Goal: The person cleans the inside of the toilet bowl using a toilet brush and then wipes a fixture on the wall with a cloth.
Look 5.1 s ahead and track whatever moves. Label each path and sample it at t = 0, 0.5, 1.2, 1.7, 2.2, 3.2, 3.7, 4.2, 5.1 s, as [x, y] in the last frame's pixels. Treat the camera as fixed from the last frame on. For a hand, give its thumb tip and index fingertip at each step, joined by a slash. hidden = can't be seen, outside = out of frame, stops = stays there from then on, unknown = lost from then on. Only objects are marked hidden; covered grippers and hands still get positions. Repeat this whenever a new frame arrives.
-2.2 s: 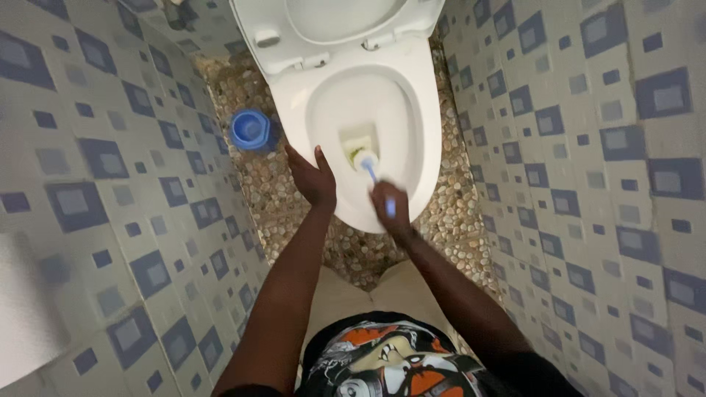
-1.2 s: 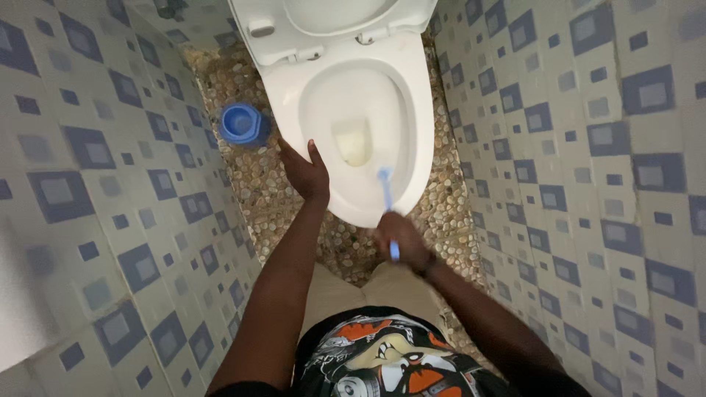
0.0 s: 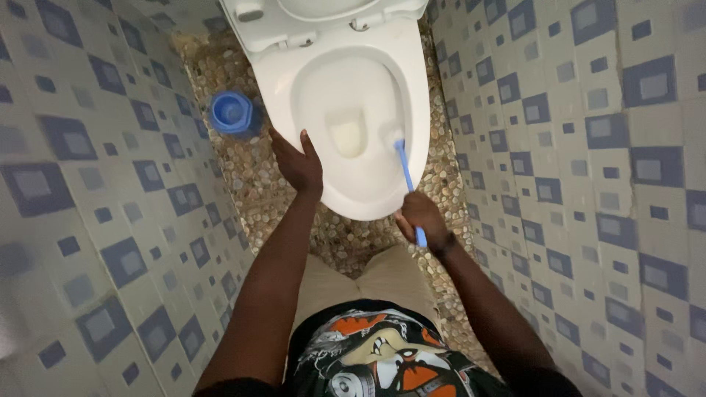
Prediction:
blue toilet brush with white bristles: [408, 180] [381, 199] [356, 193] [388, 193] [387, 195] [357, 145] [376, 187] [345, 169] [367, 189]
right hand: [397, 211]/[409, 223] [385, 216]/[389, 228] [365, 214]/[372, 228] [412, 203]/[408, 219] [420, 185]/[422, 207] [368, 155]/[370, 158] [400, 212]/[401, 202] [368, 196]/[366, 178] [399, 218]/[392, 198]

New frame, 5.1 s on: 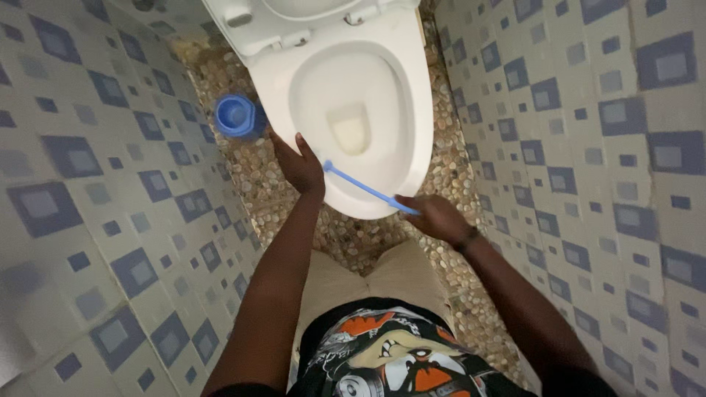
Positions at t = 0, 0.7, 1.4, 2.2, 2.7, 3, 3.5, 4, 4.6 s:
blue toilet brush with white bristles: [370, 190] [386, 88] [400, 107] [360, 153] [386, 117] [340, 175] [409, 108] [396, 169] [408, 167]
right hand: [403, 218]/[395, 198] [429, 100]/[419, 109] [421, 145]/[411, 136] [362, 161]/[368, 160] [403, 160]/[404, 146] [366, 204]/[364, 189] [434, 140]/[436, 128] [428, 180]/[423, 168] [429, 182]/[431, 180]

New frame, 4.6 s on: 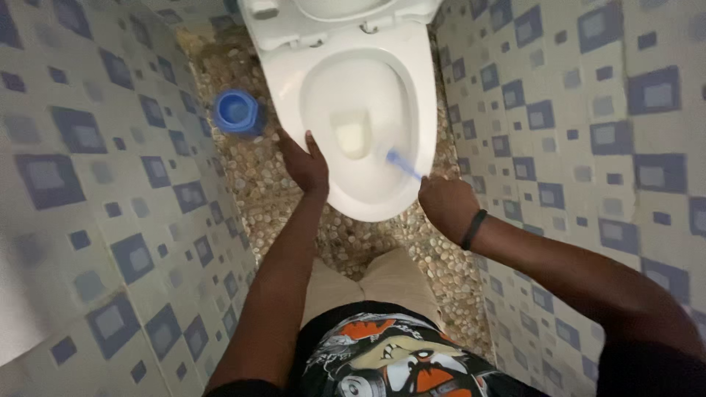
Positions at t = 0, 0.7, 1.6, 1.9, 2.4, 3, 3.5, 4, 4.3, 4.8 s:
blue toilet brush with white bristles: [414, 172] [400, 178] [369, 160] [363, 160] [359, 154] [366, 154] [362, 155] [361, 157] [361, 160] [364, 154]
right hand: [433, 187]/[435, 186] [421, 172]/[426, 169] [376, 168]/[380, 171] [368, 165]/[367, 171] [360, 154]/[361, 165] [373, 161]/[367, 165] [374, 167]/[374, 168] [364, 167]/[368, 168] [369, 174]/[374, 170] [378, 160]/[381, 161]

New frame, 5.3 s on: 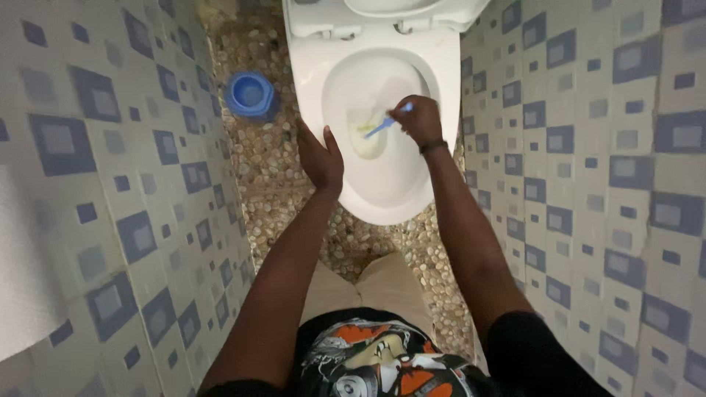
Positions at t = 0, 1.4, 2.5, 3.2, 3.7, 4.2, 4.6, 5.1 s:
blue toilet brush with white bristles: [384, 125] [383, 145] [379, 156] [380, 159] [384, 175] [377, 161] [381, 152] [373, 157]
right hand: [392, 113]/[398, 116] [398, 130]/[392, 145] [385, 168]/[387, 169] [383, 172]/[379, 176] [398, 198]/[396, 193] [384, 178]/[387, 179] [384, 159]/[383, 167] [374, 168]/[377, 174]

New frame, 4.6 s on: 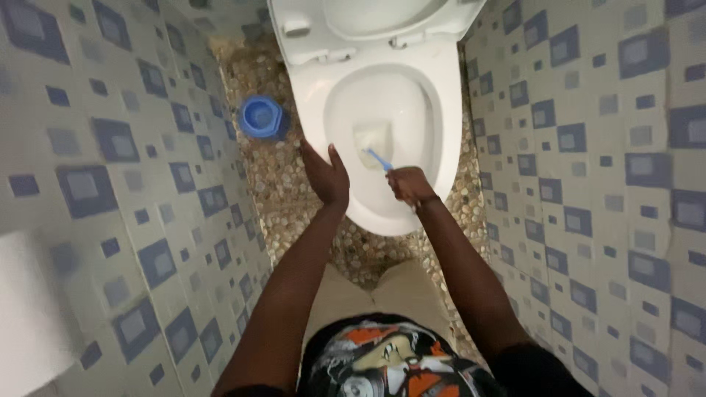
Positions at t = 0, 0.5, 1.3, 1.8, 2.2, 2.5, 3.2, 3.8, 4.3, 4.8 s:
right hand: [387, 170]/[386, 178] [380, 178]/[383, 184] [394, 131]/[398, 152] [413, 137]/[412, 149] [408, 145]/[408, 163] [370, 171]/[372, 174] [393, 180]/[388, 183] [377, 184]/[379, 189] [383, 192]/[385, 185] [390, 195]/[393, 197]

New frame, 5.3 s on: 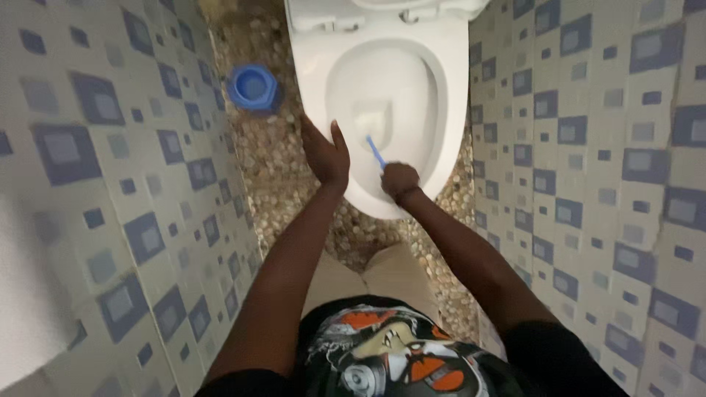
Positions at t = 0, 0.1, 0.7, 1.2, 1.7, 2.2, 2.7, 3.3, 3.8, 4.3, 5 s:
blue toilet brush with white bristles: [378, 158] [374, 154] [385, 155] [377, 153] [376, 152] [398, 138] [389, 145] [377, 155] [378, 150] [385, 152] [392, 129]
right hand: [384, 180]/[390, 179] [380, 170]/[385, 172] [394, 174]/[398, 176] [374, 162]/[377, 164] [361, 165]/[374, 172] [416, 130]/[416, 135] [398, 151]/[400, 154] [378, 165]/[386, 169] [380, 153]/[378, 161] [393, 167]/[397, 171] [397, 112]/[394, 125]

